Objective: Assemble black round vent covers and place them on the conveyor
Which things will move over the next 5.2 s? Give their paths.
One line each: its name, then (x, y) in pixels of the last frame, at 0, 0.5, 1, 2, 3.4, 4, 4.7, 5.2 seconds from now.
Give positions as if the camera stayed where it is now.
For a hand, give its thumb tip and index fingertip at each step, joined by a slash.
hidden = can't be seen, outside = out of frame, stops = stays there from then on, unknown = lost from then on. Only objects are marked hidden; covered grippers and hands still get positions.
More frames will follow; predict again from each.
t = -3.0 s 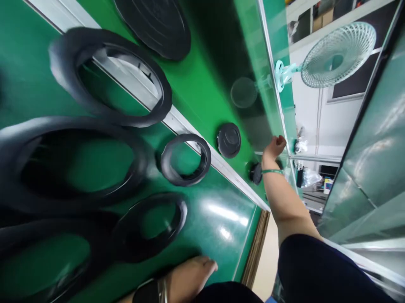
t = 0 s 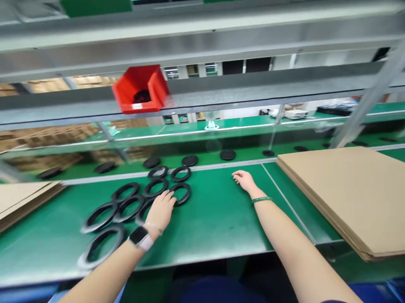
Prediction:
black plastic vent ring: (179, 194) (221, 209) (222, 204) (216, 198) (217, 199) stops
black round vent disc: (268, 153) (268, 153) (256, 162) (216, 192) (218, 196) stops
left hand: (176, 207)/(182, 201) (215, 194)/(218, 201) (217, 204)/(218, 196) (217, 207)/(213, 194) (220, 208)/(214, 197) stops
right hand: (233, 173)/(233, 175) (260, 151)/(262, 148) unknown

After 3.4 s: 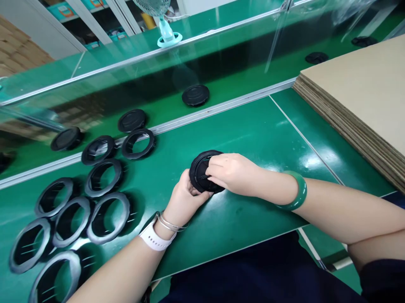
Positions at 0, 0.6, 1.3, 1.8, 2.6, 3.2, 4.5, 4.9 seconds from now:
black plastic vent ring: (208, 172) (209, 170) (207, 169) (210, 170) (207, 174) (207, 174) (208, 176) (210, 161)
black round vent disc: (208, 172) (209, 171) (207, 171) (210, 172) (207, 174) (207, 174) (205, 178) (208, 162)
left hand: (215, 190)/(202, 173) (215, 189)/(203, 173) (214, 189)/(201, 171) (215, 189)/(203, 173) (215, 194)/(196, 168) (208, 182)/(198, 166) (198, 177)/(193, 168) (169, 162)/(146, 148)
right hand: (209, 176)/(210, 176) (211, 175)/(211, 174) (210, 173)/(201, 164) (215, 173)/(204, 163) (210, 160)/(210, 157) (208, 162)/(215, 159) (206, 182)/(205, 166) (206, 165)/(206, 149)

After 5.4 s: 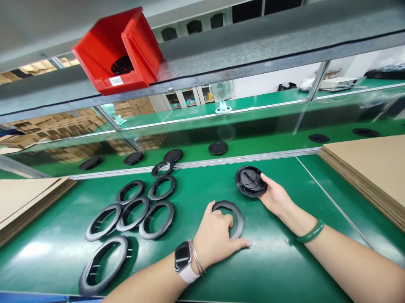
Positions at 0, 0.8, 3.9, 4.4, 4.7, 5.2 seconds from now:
black plastic vent ring: (251, 182) (257, 143) (239, 146) stops
black plastic vent ring: (227, 221) (241, 227) (248, 249) (245, 249) (243, 249) (240, 250)
black plastic vent ring: (130, 192) (130, 192) (130, 192) (130, 192) (137, 188) (189, 171)
black plastic vent ring: (104, 222) (104, 222) (104, 222) (104, 222) (118, 215) (166, 188)
black plastic vent ring: (104, 265) (104, 265) (172, 211) (170, 214) stops
black round vent disc: (251, 180) (257, 142) (239, 145) stops
left hand: (250, 244)/(233, 231) (249, 252)/(251, 246) (241, 217)/(248, 238) unknown
right hand: (259, 174)/(255, 173) (257, 153)/(257, 147) (177, 222)/(177, 206) (109, 243)/(103, 226) (123, 223)/(126, 208) (170, 197)/(175, 181)

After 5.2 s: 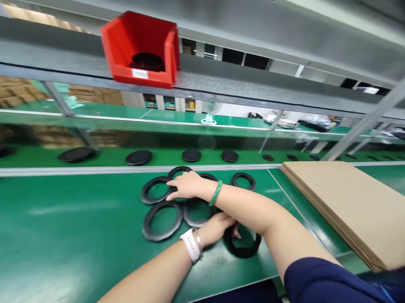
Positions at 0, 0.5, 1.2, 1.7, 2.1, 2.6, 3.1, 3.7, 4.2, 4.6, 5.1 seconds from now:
black plastic vent ring: (242, 238) (246, 217) (242, 211) (242, 224) (247, 221) (240, 213) (236, 210) stops
black round vent disc: (268, 157) (268, 157) (261, 158) (262, 157) (259, 170) (245, 204) stops
left hand: (239, 217)/(239, 230) (239, 210)/(239, 218) (240, 218)/(236, 209) (237, 209)/(240, 222) (246, 234)/(244, 228) (243, 226)/(236, 216) (242, 225)/(231, 210) stops
right hand: (166, 199)/(168, 183) (264, 161)/(264, 158) (261, 157)/(262, 157) (263, 156)/(263, 156) (261, 169)/(259, 170) (246, 203)/(243, 205) (246, 209)/(244, 214) (245, 210)/(246, 217) (243, 209)/(242, 214) (240, 211)/(244, 211) (244, 208)/(245, 214)

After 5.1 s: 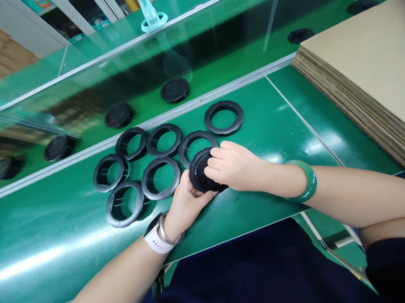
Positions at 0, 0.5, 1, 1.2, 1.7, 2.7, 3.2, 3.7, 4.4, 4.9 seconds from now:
black plastic vent ring: (208, 171) (210, 172) (211, 172) (210, 173) (211, 175) (212, 178) (207, 173) (205, 170) (210, 185) (210, 182)
black round vent disc: (208, 171) (210, 172) (212, 171) (211, 173) (211, 175) (211, 178) (207, 171) (205, 170) (210, 185) (210, 182)
left hand: (218, 190)/(202, 171) (219, 192)/(203, 176) (220, 192)/(203, 176) (221, 193)/(203, 175) (222, 194)/(204, 176) (224, 197)/(205, 180) (218, 190)/(198, 175) (201, 181)/(200, 170) (209, 185)/(204, 179) (214, 189)/(204, 178)
right hand: (213, 169)/(217, 174) (214, 169)/(220, 175) (215, 171)/(221, 175) (214, 172)/(218, 176) (216, 175)/(217, 178) (220, 179)/(219, 181) (207, 163)/(213, 151) (210, 157)/(214, 156) (208, 173)/(215, 170) (210, 173)/(210, 166)

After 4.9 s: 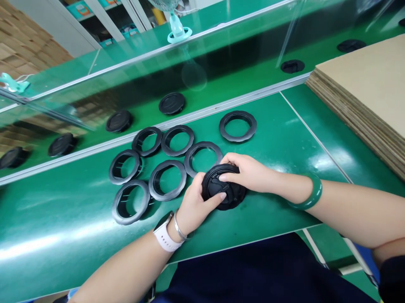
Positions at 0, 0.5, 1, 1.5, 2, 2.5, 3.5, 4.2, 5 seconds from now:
black plastic vent ring: (224, 186) (223, 186) (223, 187) (227, 151) (225, 151) (202, 87) (201, 91) stops
black plastic vent ring: (203, 159) (203, 159) (203, 159) (199, 162) (229, 225) (218, 193) (222, 179) (217, 176) (218, 172)
black round vent disc: (224, 186) (223, 186) (223, 187) (227, 149) (225, 148) (202, 85) (201, 90) stops
black round vent disc: (292, 66) (292, 66) (292, 66) (292, 66) (292, 66) (292, 66) hidden (211, 189) (213, 174)
left hand: (224, 193)/(215, 181) (222, 191)/(214, 178) (223, 191)/(216, 177) (208, 186)/(209, 169) (226, 234)/(228, 230) (223, 215)/(218, 189) (224, 204)/(219, 174) (222, 194)/(211, 175) (222, 192)/(211, 174)
right hand: (221, 177)/(222, 171) (223, 187)/(218, 171) (224, 186)/(219, 171) (234, 138)/(227, 139) (239, 134)/(229, 138) (209, 94)/(206, 87) unknown

